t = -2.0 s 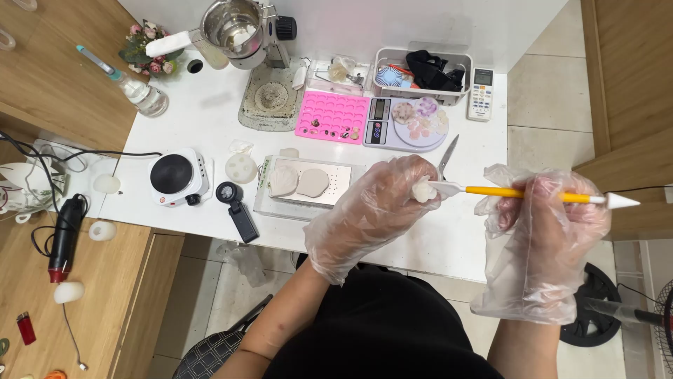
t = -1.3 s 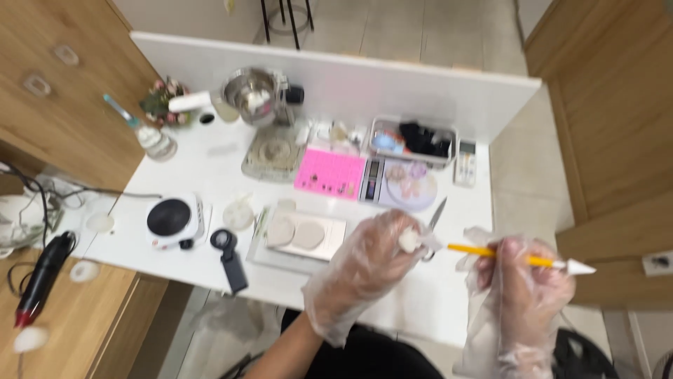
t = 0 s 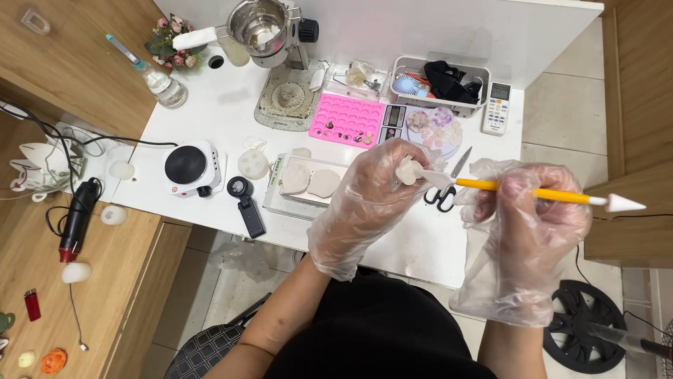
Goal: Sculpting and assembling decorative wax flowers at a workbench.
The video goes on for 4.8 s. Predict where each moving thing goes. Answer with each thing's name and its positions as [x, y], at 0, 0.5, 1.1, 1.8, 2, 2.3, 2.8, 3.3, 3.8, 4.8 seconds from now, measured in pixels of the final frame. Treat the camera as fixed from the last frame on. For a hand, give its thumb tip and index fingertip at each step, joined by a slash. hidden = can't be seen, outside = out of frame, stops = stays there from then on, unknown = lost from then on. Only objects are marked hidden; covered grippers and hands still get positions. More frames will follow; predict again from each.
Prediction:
white wax flower piece: [408, 171] [407, 174] [412, 192] [415, 188] [408, 158] [390, 152] [395, 151] [399, 149] [396, 146] [410, 194]
yellow sculpting tool with white tips: [531, 193] [542, 186] [531, 188] [544, 169] [545, 170] [539, 177] [492, 169] [482, 177] [472, 188] [519, 173]
left hand: [433, 182]/[426, 166] [440, 187]/[422, 181] [448, 209]/[420, 196] [455, 209]/[428, 203] [433, 168]/[429, 155] [409, 157]/[402, 146] [413, 156]/[399, 135] [412, 156]/[404, 133] [407, 153]/[404, 130] [445, 225]/[423, 212]
right hand: [513, 177]/[514, 189] [528, 181]/[531, 187] [515, 184]/[516, 190] [548, 154]/[533, 176] [554, 157]/[538, 175] [543, 164]/[526, 179] [499, 160]/[482, 166] [482, 165]/[473, 165] [468, 179]/[465, 175] [518, 168]/[509, 174]

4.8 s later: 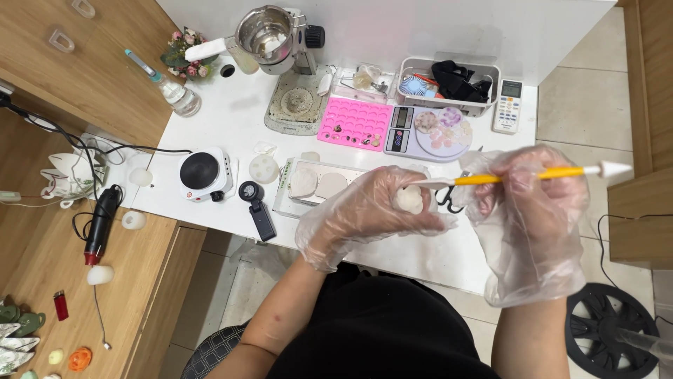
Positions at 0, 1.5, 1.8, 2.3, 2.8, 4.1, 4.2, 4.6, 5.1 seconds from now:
white wax flower piece: [409, 199] [418, 206] [423, 196] [432, 188] [434, 186] [438, 186] [439, 182] [426, 173] [432, 184]
yellow sculpting tool with white tips: [519, 176] [509, 183] [526, 181] [545, 177] [520, 174] [503, 174] [513, 171] [524, 165] [507, 169]
left hand: [444, 230]/[423, 217] [453, 241]/[431, 221] [452, 225]/[447, 187] [448, 216]/[444, 178] [449, 213]/[441, 182] [450, 213]/[445, 182] [450, 208]/[452, 177] [424, 190]/[428, 162] [421, 192]/[433, 175]
right hand: [518, 171]/[511, 177] [509, 174]/[497, 183] [542, 167]/[515, 186] [555, 165]/[532, 179] [536, 164]/[517, 171] [521, 163]/[506, 182] [537, 162]/[523, 172] [554, 161]/[528, 165] [521, 160]/[503, 167]

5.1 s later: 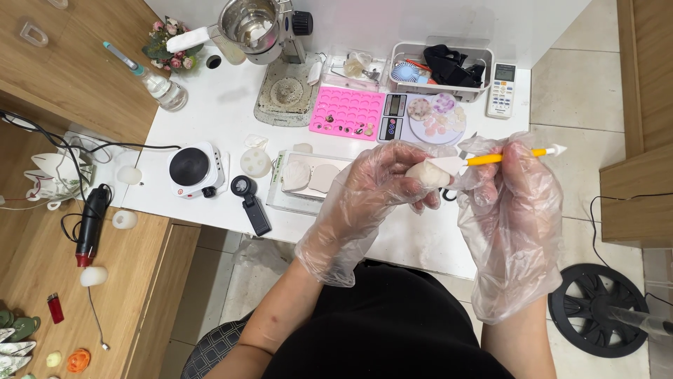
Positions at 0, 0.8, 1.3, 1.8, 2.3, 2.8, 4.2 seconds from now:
white wax flower piece: [428, 175] [427, 173] [423, 173] [421, 172] [424, 171] [423, 171] [315, 172]
yellow sculpting tool with white tips: [505, 157] [509, 157] [503, 142] [491, 144] [505, 143] [507, 140] [431, 228]
left hand: [417, 183]/[429, 165] [411, 180]/[429, 162] [396, 159]/[424, 156] [398, 152]/[422, 156] [403, 153]/[426, 149] [398, 147]/[426, 152] [302, 185]/[305, 157]
right hand: [519, 148]/[500, 155] [537, 148]/[514, 167] [517, 130]/[495, 139] [505, 132]/[488, 143] [530, 131]/[507, 141] [520, 129]/[502, 137] [426, 215]/[431, 235]

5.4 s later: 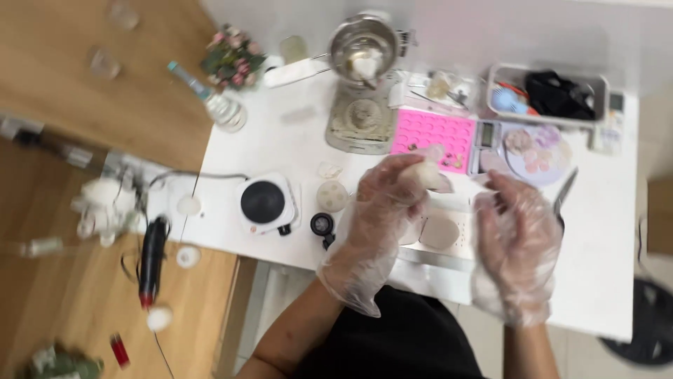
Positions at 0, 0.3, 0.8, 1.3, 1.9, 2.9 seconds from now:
white wax flower piece: [421, 177] [410, 165] [462, 143] [493, 135] [471, 152] [467, 152]
yellow sculpting tool with white tips: [510, 243] [510, 243] [514, 230] [564, 174] [554, 189] [541, 191]
left hand: [413, 186]/[420, 160] [394, 154]/[416, 151] [458, 145]/[465, 126] [493, 145]/[499, 118] [475, 167]/[476, 130] [482, 171]/[470, 136]
right hand: [483, 196]/[495, 177] [555, 265]/[552, 281] [502, 238]/[503, 250] [564, 191]/[549, 175] [556, 206]/[551, 185] [542, 214]/[539, 185]

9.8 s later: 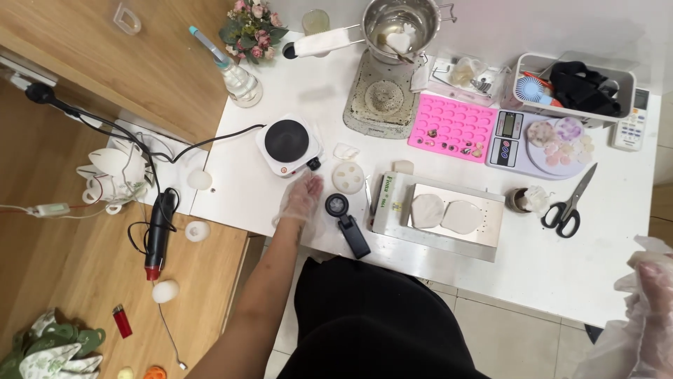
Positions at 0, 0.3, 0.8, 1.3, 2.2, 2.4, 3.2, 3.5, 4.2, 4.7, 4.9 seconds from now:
white wax flower piece: [654, 259] [614, 239] [517, 190] [472, 167] [440, 175] [447, 182] [464, 208] [490, 208] [475, 208] [462, 192] [412, 182]
yellow sculpting tool with white tips: hidden hidden [546, 172] [605, 162] [528, 211] [518, 210] stops
left hand: [308, 173]/[312, 175] [308, 172]/[311, 174] [494, 172]/[512, 159] [455, 156]/[474, 154] [431, 178]/[428, 163] [436, 184]/[432, 169] [459, 209]/[456, 194] [487, 210]/[485, 197] [469, 214]/[475, 192] [467, 205]/[458, 188] [416, 195]/[406, 181]

